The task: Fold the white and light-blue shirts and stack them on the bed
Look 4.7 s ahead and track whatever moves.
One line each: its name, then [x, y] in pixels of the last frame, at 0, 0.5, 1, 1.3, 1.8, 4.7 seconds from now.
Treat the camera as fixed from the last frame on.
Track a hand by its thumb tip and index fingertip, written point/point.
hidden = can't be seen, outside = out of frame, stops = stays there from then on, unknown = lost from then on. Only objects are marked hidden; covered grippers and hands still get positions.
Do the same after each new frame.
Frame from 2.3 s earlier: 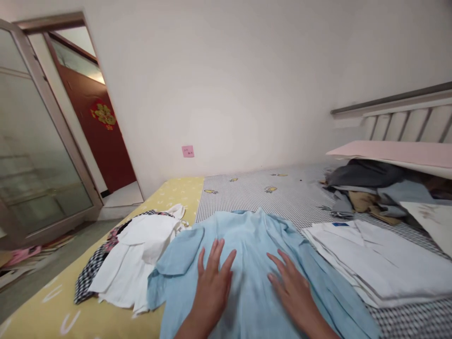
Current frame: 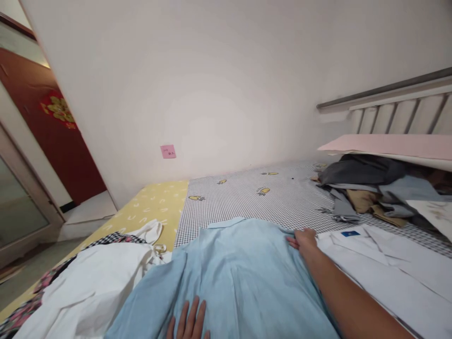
light-blue shirt: [244, 287] [236, 297] [236, 285] [237, 283] [247, 296] [247, 296]
right hand: [289, 226]/[296, 222] [239, 277]/[237, 261] [239, 275]/[238, 260] [239, 275]/[238, 259] [240, 275]/[238, 258] outside

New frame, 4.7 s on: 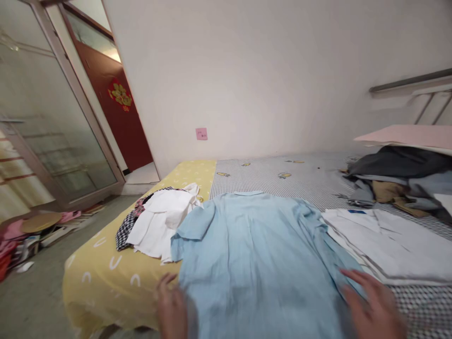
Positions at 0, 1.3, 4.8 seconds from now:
light-blue shirt: [256, 259] [247, 242] [265, 237]
left hand: [175, 288]/[175, 277] [180, 219]/[178, 223] unknown
right hand: [341, 287]/[335, 273] [284, 250]/[281, 242] [281, 168]/[283, 168]

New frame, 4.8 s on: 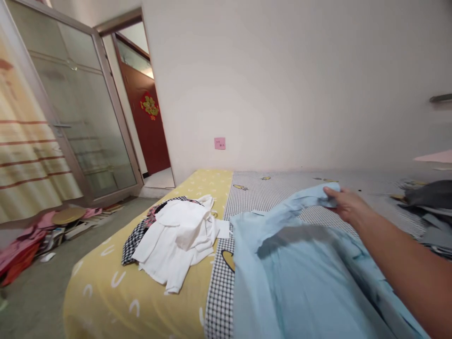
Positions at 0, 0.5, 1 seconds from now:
light-blue shirt: [297, 278] [303, 278] [328, 334]
right hand: [320, 188]/[323, 188] [365, 192]/[367, 188] [344, 281]/[340, 256]

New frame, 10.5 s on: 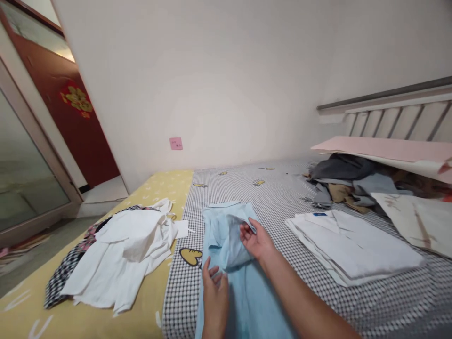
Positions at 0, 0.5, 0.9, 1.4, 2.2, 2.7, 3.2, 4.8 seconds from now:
light-blue shirt: [237, 264] [241, 321] [241, 321] [245, 309] [241, 261] [241, 260] [239, 262] [236, 250]
left hand: [224, 269]/[210, 261] outside outside outside [221, 259]/[220, 256] [209, 240]/[202, 234] [227, 262]/[226, 246] [205, 283]/[211, 282]
right hand: [248, 219]/[246, 220] [294, 255]/[290, 251] outside/[309, 326] outside [268, 258]/[268, 249] [272, 236]/[275, 229] [234, 249]/[231, 237] [279, 272]/[271, 270]

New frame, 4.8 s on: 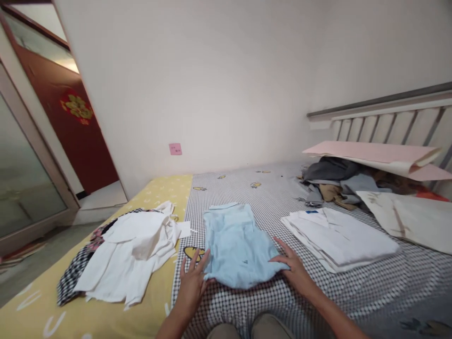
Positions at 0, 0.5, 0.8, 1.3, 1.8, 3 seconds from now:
light-blue shirt: [237, 247] [248, 317] [237, 280] [232, 265] [225, 268] [232, 264]
left hand: [209, 277]/[215, 277] outside [187, 269]/[202, 284] [195, 231]/[203, 240] [204, 245]/[201, 244] [219, 257]/[214, 243]
right hand: [276, 264]/[269, 263] outside [271, 262]/[274, 269] [240, 223]/[240, 227] [227, 236]/[224, 224] [259, 262]/[257, 250]

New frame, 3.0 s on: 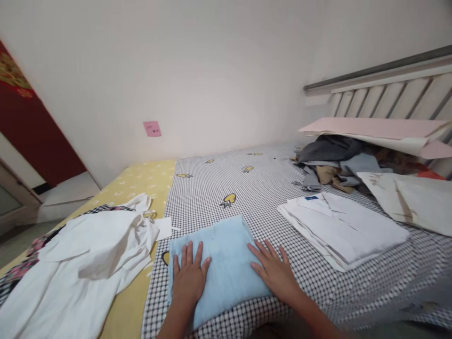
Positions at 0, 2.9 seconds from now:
light-blue shirt: [222, 266] [239, 249]

